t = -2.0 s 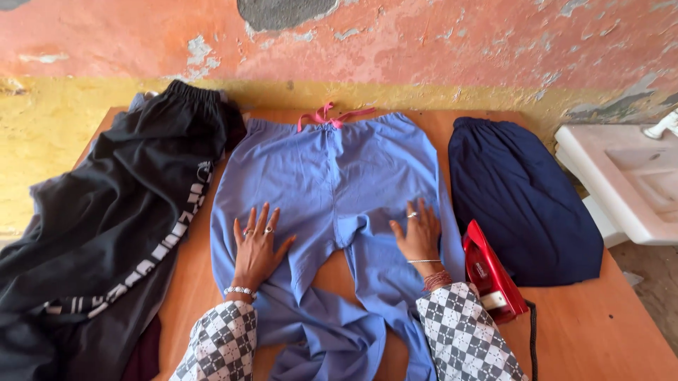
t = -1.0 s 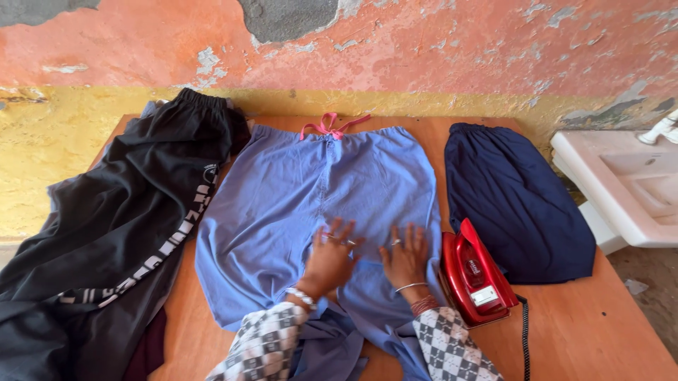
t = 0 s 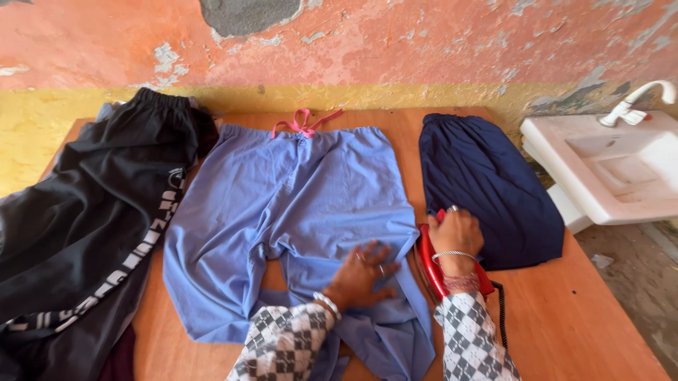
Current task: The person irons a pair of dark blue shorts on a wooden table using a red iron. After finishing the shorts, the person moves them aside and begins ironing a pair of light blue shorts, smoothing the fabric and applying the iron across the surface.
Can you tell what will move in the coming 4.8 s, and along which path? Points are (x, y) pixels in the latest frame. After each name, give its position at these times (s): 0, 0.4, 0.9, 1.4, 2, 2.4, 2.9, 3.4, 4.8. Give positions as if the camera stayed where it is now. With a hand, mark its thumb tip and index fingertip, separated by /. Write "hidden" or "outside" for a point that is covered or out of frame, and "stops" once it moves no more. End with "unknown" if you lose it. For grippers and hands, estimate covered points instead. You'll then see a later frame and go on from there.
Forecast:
red iron: (445, 265) (450, 263) (412, 216) (394, 210) (370, 210) (362, 209) (361, 193) (351, 199) (350, 203)
left hand: (393, 291)/(396, 263) (407, 321)/(416, 297) (414, 309)/(419, 301) (378, 288)/(362, 250) (357, 267)/(337, 247) (312, 229)/(299, 209) (302, 227)/(288, 214) (290, 228)/(284, 218) (291, 231)/(283, 209)
right hand: (429, 216)/(448, 222) (443, 235)/(453, 237) (406, 184)/(416, 160) (390, 185)/(399, 170) (364, 187)/(363, 177) (355, 186)/(349, 176) (355, 173)/(354, 157) (347, 175)/(346, 155) (337, 173)/(336, 158)

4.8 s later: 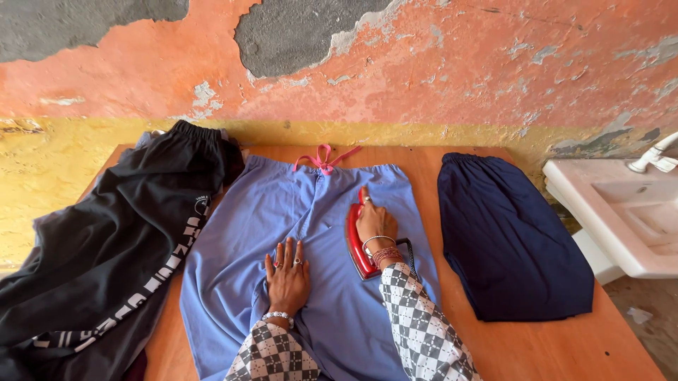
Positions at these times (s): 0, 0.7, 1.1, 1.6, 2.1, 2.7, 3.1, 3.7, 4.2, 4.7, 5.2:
red iron: (364, 236) (358, 229) (363, 204) (379, 198) (387, 199) (387, 202) (387, 201) (375, 210) (370, 217) (333, 240) (304, 229)
light blue pants with pink drawstring: (307, 257) (302, 248) (304, 240) (306, 244) (307, 243) (303, 247) (302, 247) (299, 255) (302, 253) (302, 254) (297, 259)
left hand: (305, 260)/(299, 238) (313, 271)/(302, 246) (316, 271)/(305, 244) (317, 270)/(305, 248) (305, 233)/(273, 211) (271, 241)/(260, 222) (274, 240)/(259, 221) (269, 243)/(268, 233) (270, 240)/(268, 232) (271, 241)/(270, 233) (251, 240)/(247, 234)
right hand: (353, 205)/(352, 191) (355, 208)/(339, 193) (362, 178)/(368, 158) (378, 171)/(383, 154) (389, 173)/(390, 156) (386, 176)/(384, 160) (386, 173)/(387, 157) (373, 184)/(367, 169) (365, 193)/(357, 176) (326, 215)/(321, 196) (296, 200)/(293, 181)

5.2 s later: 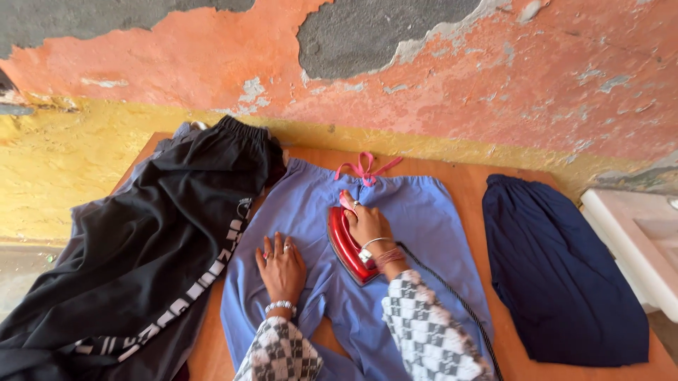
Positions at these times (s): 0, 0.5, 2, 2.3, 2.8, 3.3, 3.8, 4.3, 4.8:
red iron: (353, 241) (350, 243) (338, 239) (333, 245) (310, 239) (301, 239) (285, 252) (297, 237) (317, 234)
light blue pants with pink drawstring: (339, 270) (344, 273) (360, 276) (360, 274) (361, 273) (357, 270) (354, 268) (359, 263) (361, 266)
left hand: (293, 247)/(288, 239) (323, 282)/(315, 258) (290, 291)/(271, 265) (292, 291)/(262, 265) (284, 285)/(251, 265) (280, 279)/(246, 261) (285, 290)/(255, 267) (267, 254)/(261, 250) (273, 259)/(262, 235)
right hand: (346, 210)/(344, 188) (348, 214)/(352, 193) (337, 205)/(344, 185) (322, 219)/(326, 212) (300, 211)/(304, 189) (292, 211)/(294, 191) (270, 232)/(265, 213) (289, 205)/(293, 193) (308, 206)/(310, 190)

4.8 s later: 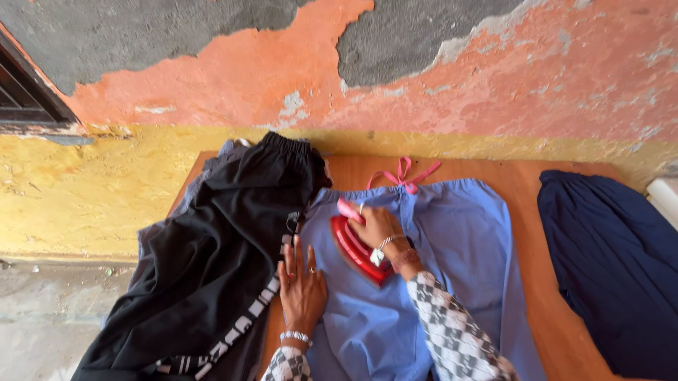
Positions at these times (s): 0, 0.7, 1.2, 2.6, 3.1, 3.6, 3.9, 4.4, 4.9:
red iron: (361, 246) (373, 225) (399, 276) (375, 309) (415, 310) (555, 309) (599, 338) (646, 378) (646, 378)
light blue pants with pink drawstring: (408, 277) (406, 272) (407, 298) (406, 299) (400, 298) (409, 298) (411, 299) (408, 304) (394, 254)
left hand: (319, 272)/(307, 248) (320, 272)/(296, 252) (309, 268)/(290, 257) (315, 295)/(316, 288) (301, 290)/(303, 282) (315, 283)/(312, 273) (408, 315)/(396, 283) (393, 327)/(367, 294) (385, 246)/(371, 220)
right hand: (351, 218)/(351, 201) (366, 198)/(375, 189) (384, 250)/(380, 231) (362, 296)/(365, 275) (397, 289)/(406, 275) (555, 273)/(571, 280) (602, 303)/(624, 311) (540, 333)/(553, 331) (421, 251)/(433, 225)

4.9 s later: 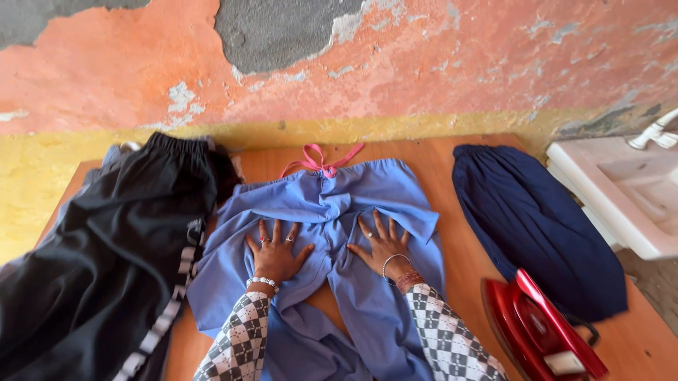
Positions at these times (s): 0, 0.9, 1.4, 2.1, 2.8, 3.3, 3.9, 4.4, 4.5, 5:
light blue pants with pink drawstring: (323, 254) (324, 257) (335, 262) (341, 269) (341, 281) (339, 283) (341, 270) (336, 248) (336, 253) (336, 268)
left hand: (312, 248)/(296, 222) (341, 325)/(336, 298) (349, 354)/(356, 353) (387, 350)/(404, 334) (302, 379)/(259, 330) outside (291, 270)/(277, 247) (302, 227)/(293, 201) (296, 230)/(287, 205) (331, 349)/(335, 317)
right hand: (349, 248)/(360, 219) (418, 284)/(439, 268) (471, 294)/(477, 277) (425, 367)/(410, 338) (316, 350)/(320, 311) (318, 368)/(324, 332) (317, 272)/(327, 248) (309, 230)/(313, 205) (316, 240)/(315, 216) (336, 363)/(340, 307)

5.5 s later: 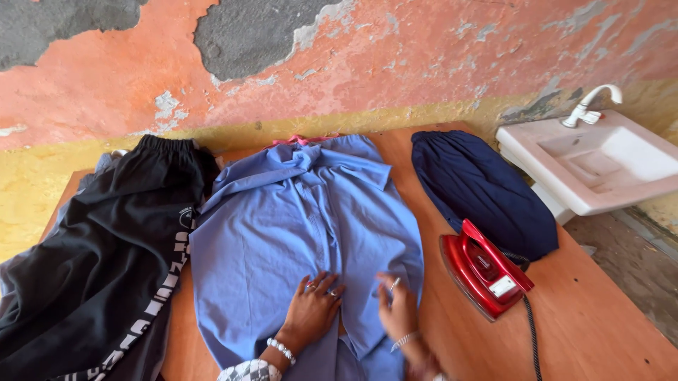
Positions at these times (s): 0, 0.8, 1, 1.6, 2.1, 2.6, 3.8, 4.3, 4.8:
red iron: (483, 270) (492, 273) (473, 272) (440, 242) (394, 242) (386, 229) (380, 221) (356, 226) (353, 251)
left hand: (339, 303)/(341, 288) (381, 322)/(390, 301) (398, 346)/(403, 318) (382, 293)/(375, 270) (388, 297)/(352, 258) (382, 295)/(351, 260) (356, 282)/(339, 262) (358, 279)/(333, 264) (360, 275)/(327, 255)
right hand: (382, 287)/(380, 277) (433, 237)/(442, 233) (474, 247)/(490, 243) (442, 216)/(446, 195) (395, 221)/(397, 198) (383, 207)/(386, 180) (375, 199)/(375, 175) (349, 206)/(343, 183) (345, 233)/(338, 208)

